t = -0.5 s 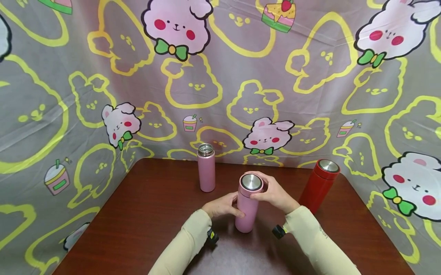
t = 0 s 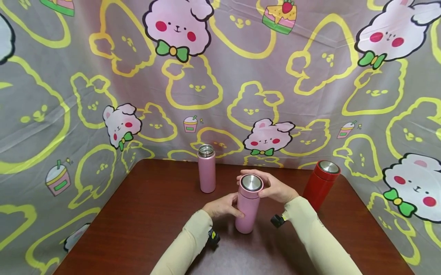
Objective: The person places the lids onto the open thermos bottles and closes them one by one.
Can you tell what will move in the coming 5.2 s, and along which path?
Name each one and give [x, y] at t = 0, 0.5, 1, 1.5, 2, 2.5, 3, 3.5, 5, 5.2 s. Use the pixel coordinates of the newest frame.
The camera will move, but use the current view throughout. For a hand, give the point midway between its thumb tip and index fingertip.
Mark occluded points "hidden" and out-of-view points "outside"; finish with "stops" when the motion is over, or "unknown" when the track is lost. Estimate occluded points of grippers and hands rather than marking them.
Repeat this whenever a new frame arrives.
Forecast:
pink thermos bottle: [247, 213] [246, 213] [246, 213] [246, 213] [247, 214] [244, 214] [220, 208] [196, 193] [174, 176] [173, 177]
pink lid with steel top: [252, 184] [251, 184] [252, 184] [252, 184] [252, 185] [247, 185] [221, 178] [190, 164] [168, 152] [168, 152]
left hand: [249, 208] [249, 206] [250, 205] [249, 206] [251, 207] [248, 207] [224, 201] [196, 185] [174, 171] [173, 171]
right hand: [249, 183] [249, 185] [248, 186] [248, 185] [249, 184] [252, 185] [258, 195] [265, 199] [267, 207] [266, 207]

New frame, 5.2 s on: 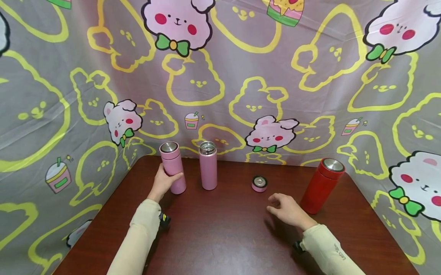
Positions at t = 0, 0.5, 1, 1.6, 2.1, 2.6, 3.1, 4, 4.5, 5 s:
pink thermos bottle: [209, 168] [209, 168] [209, 168] [208, 167] [208, 166] [208, 166] [214, 176] [231, 200] [238, 201] [238, 202]
left hand: [174, 168] [171, 185] [195, 178] [205, 163] [210, 162] [210, 165] [216, 173] [235, 196] [242, 198] [242, 199]
right hand: [268, 205] [268, 204] [266, 190] [261, 181] [258, 180] [257, 183] [257, 188] [261, 188] [259, 180] [262, 176]

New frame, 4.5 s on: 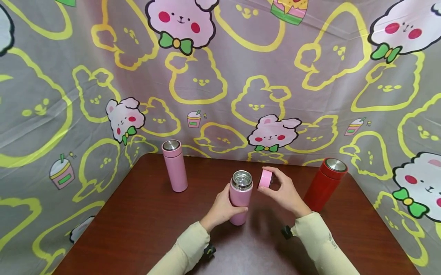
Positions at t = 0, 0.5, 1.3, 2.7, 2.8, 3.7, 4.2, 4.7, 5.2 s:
pink lid with steel top: [265, 180] [266, 178] [267, 177] [247, 174] stops
right hand: [261, 179] [264, 175] [267, 178] [249, 171] [249, 171] [249, 174] stops

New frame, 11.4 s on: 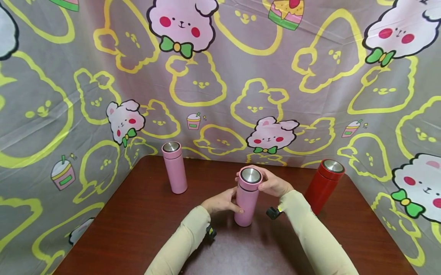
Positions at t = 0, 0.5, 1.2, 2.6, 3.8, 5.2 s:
right hand: [249, 180] [250, 178] [249, 177] [256, 172] [254, 174] [253, 176]

